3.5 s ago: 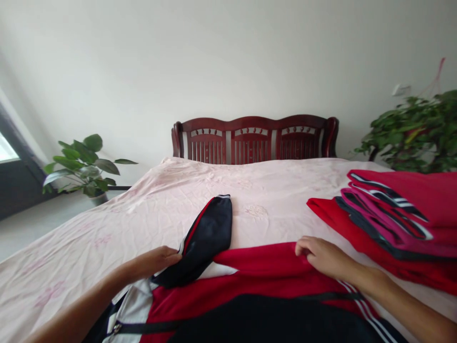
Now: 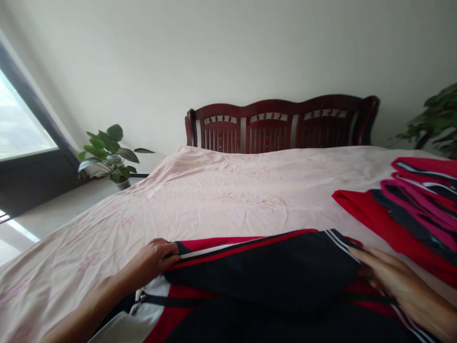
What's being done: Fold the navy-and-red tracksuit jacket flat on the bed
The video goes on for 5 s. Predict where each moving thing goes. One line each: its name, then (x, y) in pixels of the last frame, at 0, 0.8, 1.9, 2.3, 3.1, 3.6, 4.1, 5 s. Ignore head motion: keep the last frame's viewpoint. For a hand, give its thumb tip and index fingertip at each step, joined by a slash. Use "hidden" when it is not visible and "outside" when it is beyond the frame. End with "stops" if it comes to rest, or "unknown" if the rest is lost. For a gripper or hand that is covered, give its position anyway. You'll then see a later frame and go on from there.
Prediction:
navy-and-red tracksuit jacket: (261, 291) (262, 298) (270, 324) (283, 339) (286, 338) outside (256, 328) (265, 336)
left hand: (180, 253)/(174, 261) (172, 247)/(166, 254) (147, 288)/(159, 273) outside outside outside/(210, 338) outside/(203, 309) outside/(191, 314)
right hand: (349, 250)/(350, 250) (360, 247)/(360, 254) (312, 264)/(303, 246) (198, 330)/(189, 307) (189, 308)/(195, 302) (219, 286)/(207, 286) outside/(266, 306) (345, 307)/(337, 294)

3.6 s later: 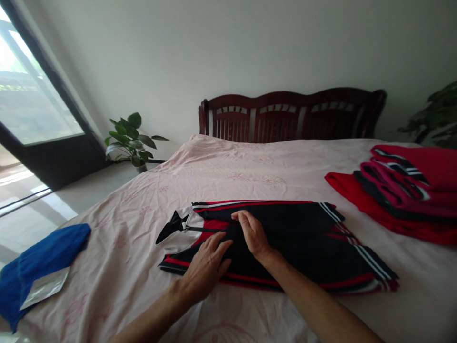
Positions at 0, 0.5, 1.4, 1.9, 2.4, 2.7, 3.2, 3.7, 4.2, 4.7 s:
navy-and-red tracksuit jacket: (286, 243) (259, 244) (265, 246) (255, 239) (252, 238) (261, 232) (266, 233) (272, 238) (259, 247) (257, 248)
left hand: (227, 260)/(233, 242) (225, 257)/(226, 235) (216, 248)/(219, 236) (200, 217)/(200, 207) (194, 216)/(193, 210) (193, 216)/(195, 210) (196, 214)/(195, 209) (205, 211)/(209, 208) (207, 216)/(209, 213) (207, 216)/(209, 214)
right hand: (240, 214)/(231, 217) (273, 255)/(267, 235) (316, 233)/(313, 230) (294, 230)/(279, 221) (270, 233)/(256, 219) (218, 226)/(209, 220) (212, 209)/(210, 213) (217, 218)/(209, 211) (256, 226)/(253, 212) (296, 217)/(293, 206)

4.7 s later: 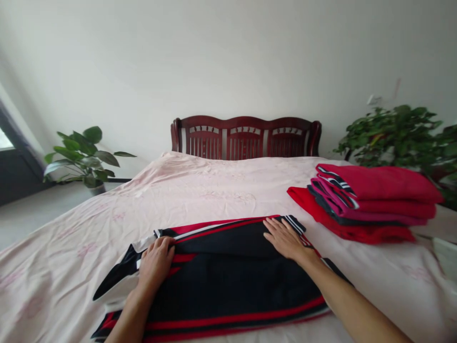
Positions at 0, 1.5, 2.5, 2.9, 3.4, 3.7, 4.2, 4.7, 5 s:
navy-and-red tracksuit jacket: (228, 276) (232, 273) (229, 266) (233, 263) (234, 261) (234, 261) (234, 263) stops
left hand: (173, 246)/(176, 241) (164, 242)/(167, 231) (180, 236)/(183, 228) (192, 243)/(193, 231) stops

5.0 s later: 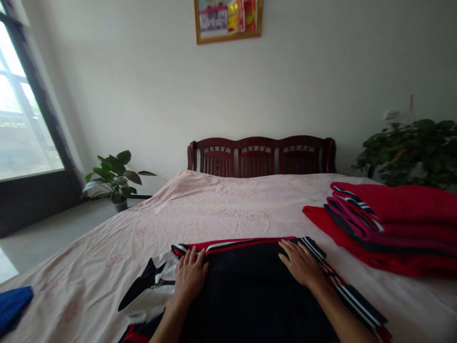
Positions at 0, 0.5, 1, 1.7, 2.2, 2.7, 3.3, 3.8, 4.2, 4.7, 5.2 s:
navy-and-red tracksuit jacket: (248, 289) (248, 289) (248, 289) (248, 290) (248, 291) (249, 292) (246, 296) (241, 299) (242, 295) stops
right hand: (281, 254)/(278, 243) (281, 254)/(279, 243) (281, 254)/(278, 243) (281, 254)/(278, 243) (281, 254)/(278, 243) (281, 254)/(279, 243) (259, 259)/(251, 251) (242, 277)/(239, 279) (253, 261)/(252, 247) (296, 247)/(292, 239) (307, 255)/(311, 252)

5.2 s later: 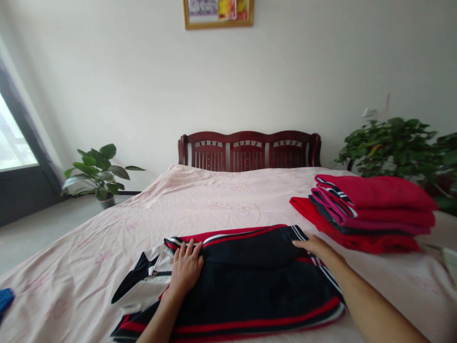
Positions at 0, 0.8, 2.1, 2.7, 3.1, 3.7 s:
navy-and-red tracksuit jacket: (236, 280) (238, 282) (235, 280) (209, 281) (207, 282) (206, 283)

